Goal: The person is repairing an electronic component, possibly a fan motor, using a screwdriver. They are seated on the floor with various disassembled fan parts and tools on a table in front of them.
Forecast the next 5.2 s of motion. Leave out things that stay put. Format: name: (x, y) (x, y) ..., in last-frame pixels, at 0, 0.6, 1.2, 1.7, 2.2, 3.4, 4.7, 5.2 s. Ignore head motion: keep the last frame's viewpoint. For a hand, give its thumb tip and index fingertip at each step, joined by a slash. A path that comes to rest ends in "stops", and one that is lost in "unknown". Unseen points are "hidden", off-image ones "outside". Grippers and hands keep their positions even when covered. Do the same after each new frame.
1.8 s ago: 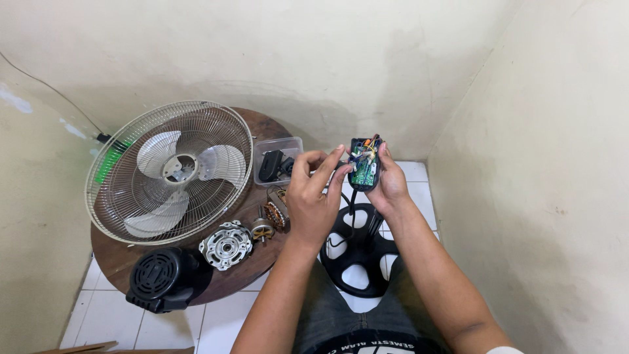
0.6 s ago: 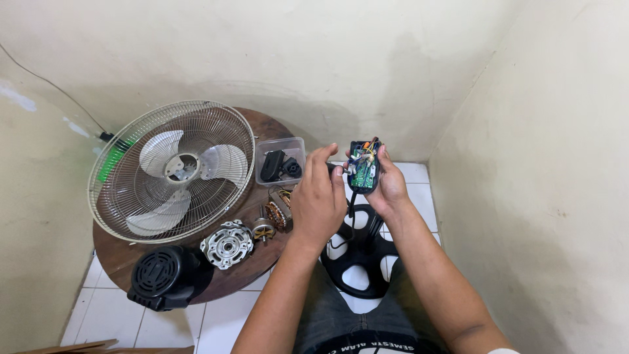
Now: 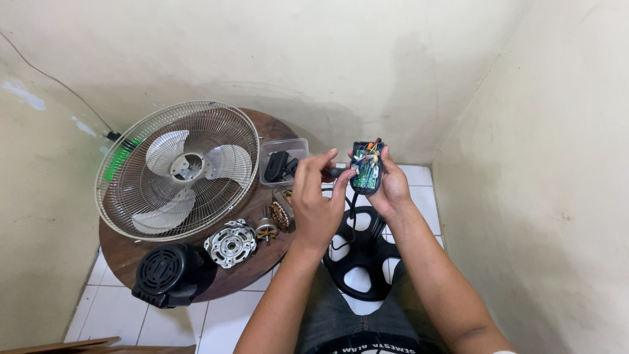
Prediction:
black control housing with green circuit board: (367, 167) (366, 168) (369, 168) (372, 172) (375, 174) stops
black-handled screwdriver: (334, 172) (338, 168) (343, 168) (346, 171) (347, 173) (358, 177) (353, 172) (352, 170)
left hand: (352, 172)/(336, 151) (351, 169)/(340, 153) (349, 172)/(346, 154) (362, 176)/(353, 158) (362, 175)/(355, 164) (361, 177)/(362, 160) (365, 178)/(356, 155) (355, 173)/(355, 153)
right hand: (390, 146)/(361, 146) (391, 147)/(364, 146) (393, 149)/(367, 147) (394, 153)/(371, 151) (397, 155)/(372, 153) stops

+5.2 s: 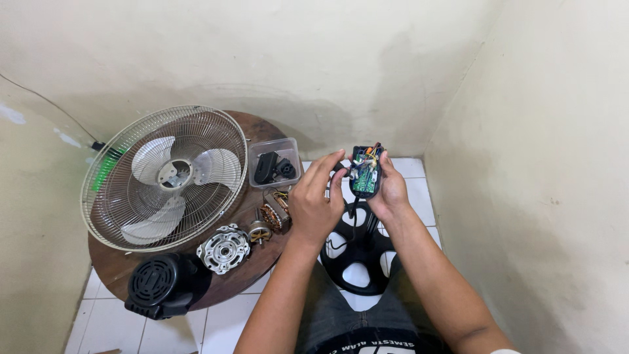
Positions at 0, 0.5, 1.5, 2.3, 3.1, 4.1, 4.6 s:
black control housing with green circuit board: (366, 172) (365, 174) (363, 175) (366, 174) (354, 197) (385, 191) (380, 180)
black-handled screwdriver: (339, 167) (335, 172) (340, 171) (339, 174) (330, 200) (353, 214) (349, 206)
left hand: (342, 170)/(341, 151) (350, 169)/(343, 150) (345, 171)/(344, 151) (335, 169)/(337, 162) (326, 193)/(313, 194) (360, 216)/(353, 214) (354, 213)/(346, 205)
right hand: (387, 151)/(364, 148) (386, 153)/(366, 150) (384, 155)/(366, 152) (388, 155)/(369, 154) (370, 171)/(345, 177) (400, 177)/(389, 171) (397, 165)/(384, 161)

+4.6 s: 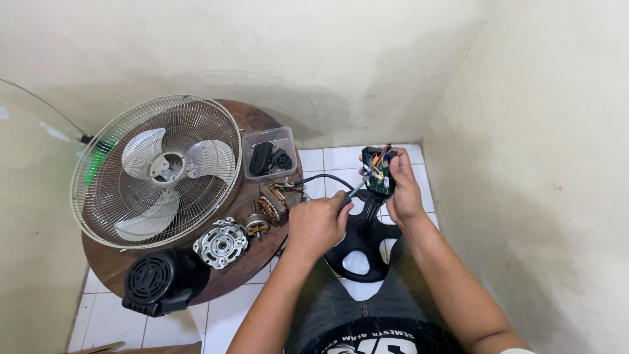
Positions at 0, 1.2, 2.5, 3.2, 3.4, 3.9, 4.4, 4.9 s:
black-handled screwdriver: (347, 200) (342, 194) (348, 198) (355, 196) (353, 197) (344, 187) (347, 196) (346, 197)
left hand: (351, 207)/(343, 198) (350, 194)/(349, 185) (350, 209)/(353, 195) (356, 205)/(355, 197) (354, 205)/(351, 196) (351, 191)/(346, 181) (353, 199)/(350, 192) (352, 199)/(349, 193)
right hand: (396, 156)/(382, 152) (390, 154)/(378, 148) (391, 154)/(375, 153) (392, 162)/(379, 158) (400, 160)/(385, 155) (410, 157)/(388, 152) (390, 167)/(380, 156) (396, 159)/(381, 156)

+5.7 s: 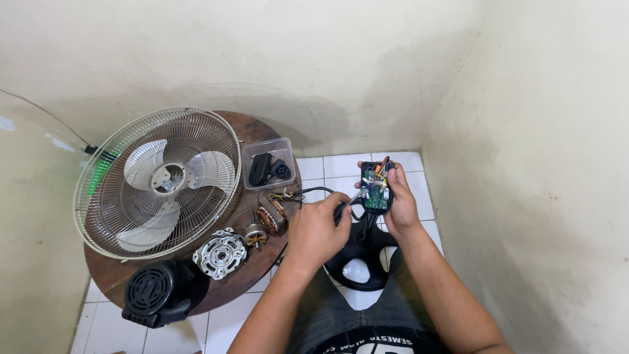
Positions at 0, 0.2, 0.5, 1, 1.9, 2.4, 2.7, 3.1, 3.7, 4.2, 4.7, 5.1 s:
black control housing with green circuit board: (375, 187) (375, 188) (375, 188) (375, 187) (374, 187) (364, 190) (332, 199) (283, 231) (281, 237) (282, 241) (278, 245) (277, 246)
black-handled screwdriver: (343, 206) (342, 207) (341, 207) (338, 202) (336, 205) (325, 203) (292, 216) (240, 247) (248, 245) (248, 245) (250, 251) (255, 256)
left hand: (348, 209)/(347, 203) (348, 208)/(347, 203) (348, 207)/(346, 203) (341, 195)/(346, 199) (337, 200)/(343, 203) (324, 201)/(329, 200) (289, 215)/(293, 211) (251, 245)/(246, 236) (261, 240)/(254, 239) (261, 238)/(255, 241) (263, 242)/(256, 247) (263, 248)/(256, 250)
right hand: (394, 167)/(382, 166) (392, 168)/(381, 166) (390, 168)/(380, 167) (387, 171)/(379, 166) (392, 168)/(379, 167) (381, 170)/(368, 168) (344, 179)/(327, 181) (286, 208)/(279, 208) (278, 214)/(275, 216) (284, 220)/(279, 217) (280, 276)/(266, 224) (279, 268)/(267, 224)

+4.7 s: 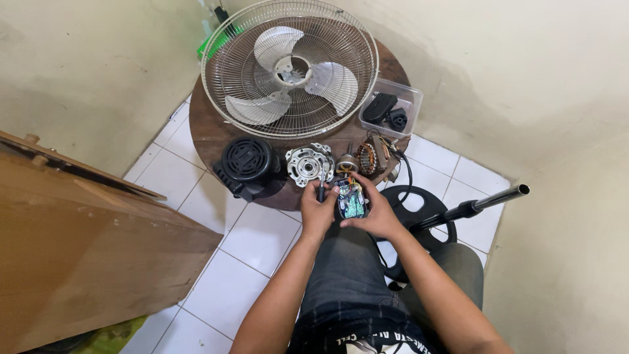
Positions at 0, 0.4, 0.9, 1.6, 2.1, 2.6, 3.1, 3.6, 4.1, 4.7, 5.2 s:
black-handled screwdriver: (321, 189) (324, 196) (325, 199) (325, 201) (325, 199) (325, 198) (326, 206) (333, 200) (335, 199) hidden hidden
left hand: (338, 188)/(328, 188) (334, 193)/(326, 192) (334, 202)/(327, 197) (334, 204)/(328, 199) (334, 202)/(329, 198) (335, 203)/(327, 198) (328, 211)/(327, 203) (328, 209)/(327, 200) (332, 212)/(328, 206) (331, 212)/(327, 206) (329, 207)/(328, 200)
right hand: (342, 226)/(353, 173) (340, 219)/(352, 173) (339, 217)/(354, 176) stops

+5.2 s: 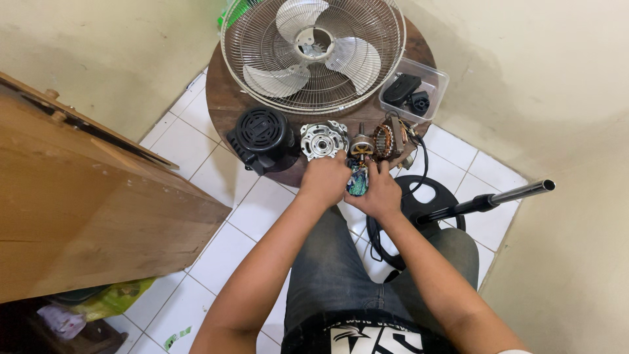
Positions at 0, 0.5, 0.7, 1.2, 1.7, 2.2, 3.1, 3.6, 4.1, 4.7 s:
left hand: (338, 184)/(338, 176) (359, 166)/(351, 157) (355, 162)/(349, 147) (354, 158)/(356, 145) (355, 161)/(358, 147) (347, 156)/(350, 141) (354, 156)/(351, 145) (344, 154)/(347, 142) (350, 155)/(350, 143) (348, 158)/(350, 144)
right hand: (343, 194)/(368, 158) (344, 193)/(367, 157) (343, 194)/(367, 157) (344, 193)/(366, 158) (345, 192)/(366, 157) (344, 191)/(352, 167) (343, 192)/(351, 170) (352, 180)/(357, 172) (354, 180)/(352, 166) (355, 178)/(352, 166)

